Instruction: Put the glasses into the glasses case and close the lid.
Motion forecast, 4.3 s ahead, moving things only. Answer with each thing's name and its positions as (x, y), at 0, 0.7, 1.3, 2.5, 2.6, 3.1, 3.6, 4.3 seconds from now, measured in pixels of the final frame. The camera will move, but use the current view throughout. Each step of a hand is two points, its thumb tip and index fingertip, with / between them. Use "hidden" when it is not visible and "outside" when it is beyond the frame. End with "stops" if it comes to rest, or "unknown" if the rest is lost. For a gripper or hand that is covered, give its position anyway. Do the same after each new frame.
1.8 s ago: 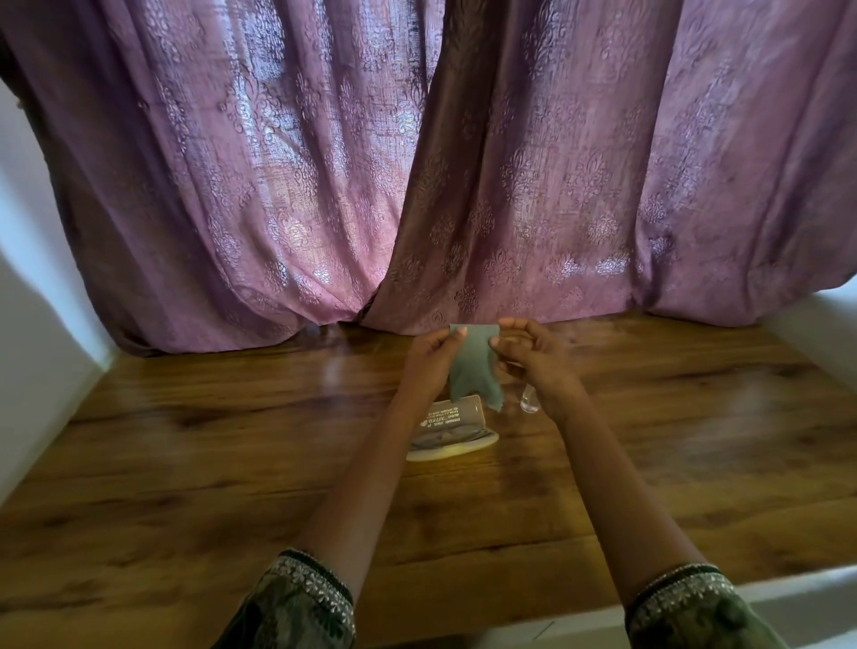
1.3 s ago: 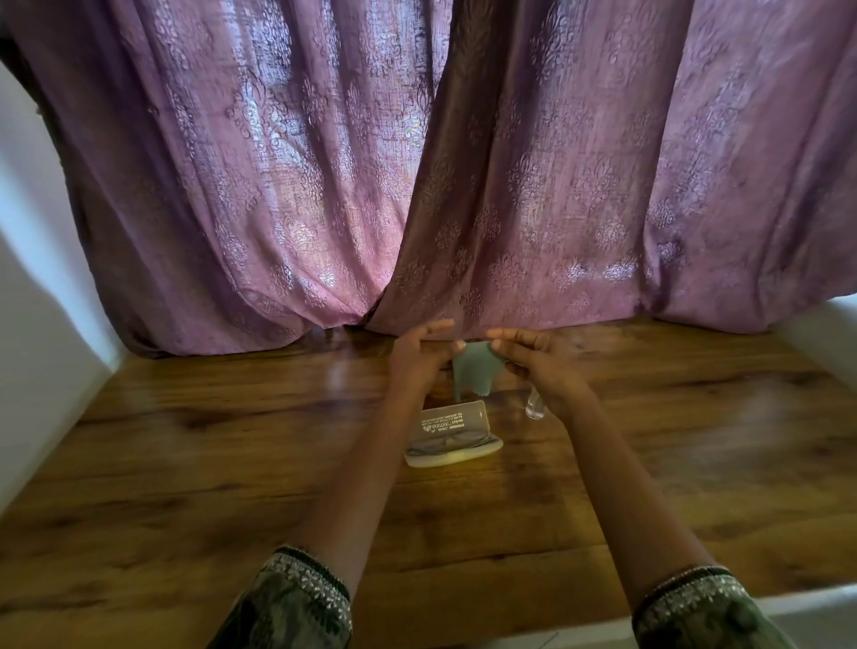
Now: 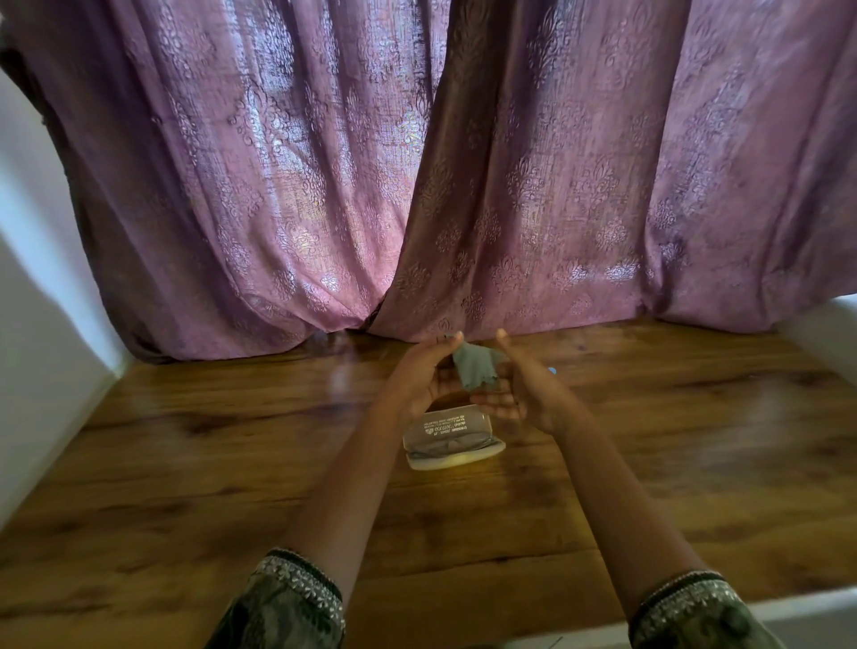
grey-green cleaning cloth: (475, 365) (480, 366) (479, 358) (488, 364) (486, 365) (482, 390) (483, 406) (472, 430)
left hand: (463, 333)/(474, 343) (465, 356)/(468, 351) (456, 354)/(466, 343) (469, 359)/(468, 352) (467, 360)/(467, 354) (411, 420)/(421, 416) (407, 450)/(414, 442) (411, 483)/(412, 451)
right hand: (493, 333)/(470, 371) (484, 360)/(480, 354) (502, 357)/(494, 351) (500, 356)/(507, 351) (500, 357)/(505, 351) (489, 381)/(488, 368) (493, 396)/(493, 382) (476, 421)/(477, 410)

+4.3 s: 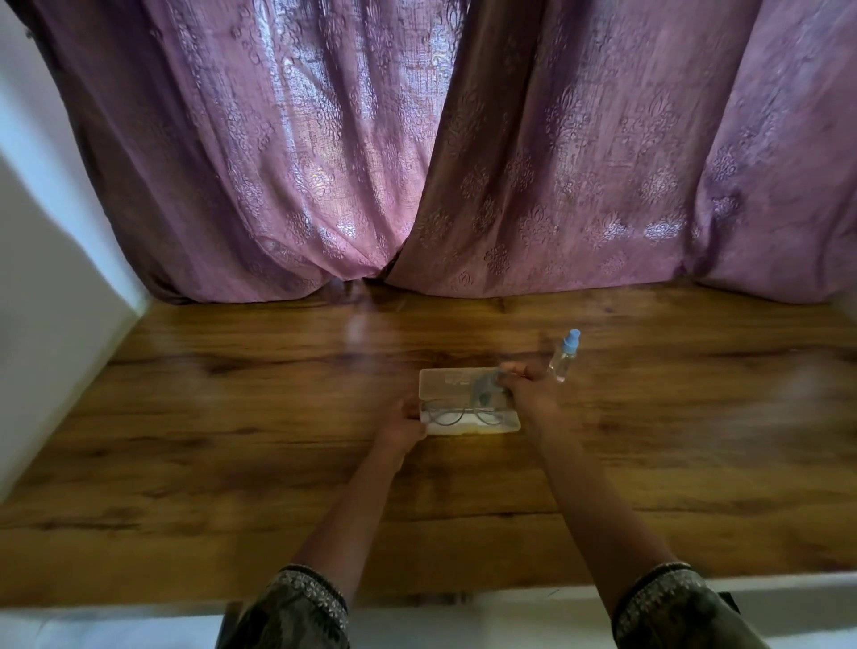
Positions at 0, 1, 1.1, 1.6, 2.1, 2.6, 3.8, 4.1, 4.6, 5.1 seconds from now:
grey-green cleaning cloth: (487, 388) (477, 414) (477, 414) (477, 414) hidden hidden hidden hidden hidden hidden
translucent plastic glasses case: (467, 403) (467, 401) (468, 402) (479, 406) (486, 413) (489, 407) (463, 355) (452, 349) (454, 353) (463, 351)
left hand: (422, 436)/(425, 404) (423, 427)/(425, 393) (423, 428)/(424, 391) (433, 434)/(434, 398) (435, 422)/(442, 397) (451, 411)/(441, 388) (421, 366)/(415, 354) (414, 363)/(408, 352) (417, 363)/(413, 353) (432, 347)/(437, 335)
right hand: (491, 380)/(493, 368) (516, 404)/(516, 398) (517, 405)/(513, 395) (530, 422)/(521, 391) (534, 394)/(526, 395) (528, 401)/(530, 404) (501, 359)/(505, 353) (487, 352)/(492, 350) (488, 358)/(492, 353) (532, 366)/(528, 369)

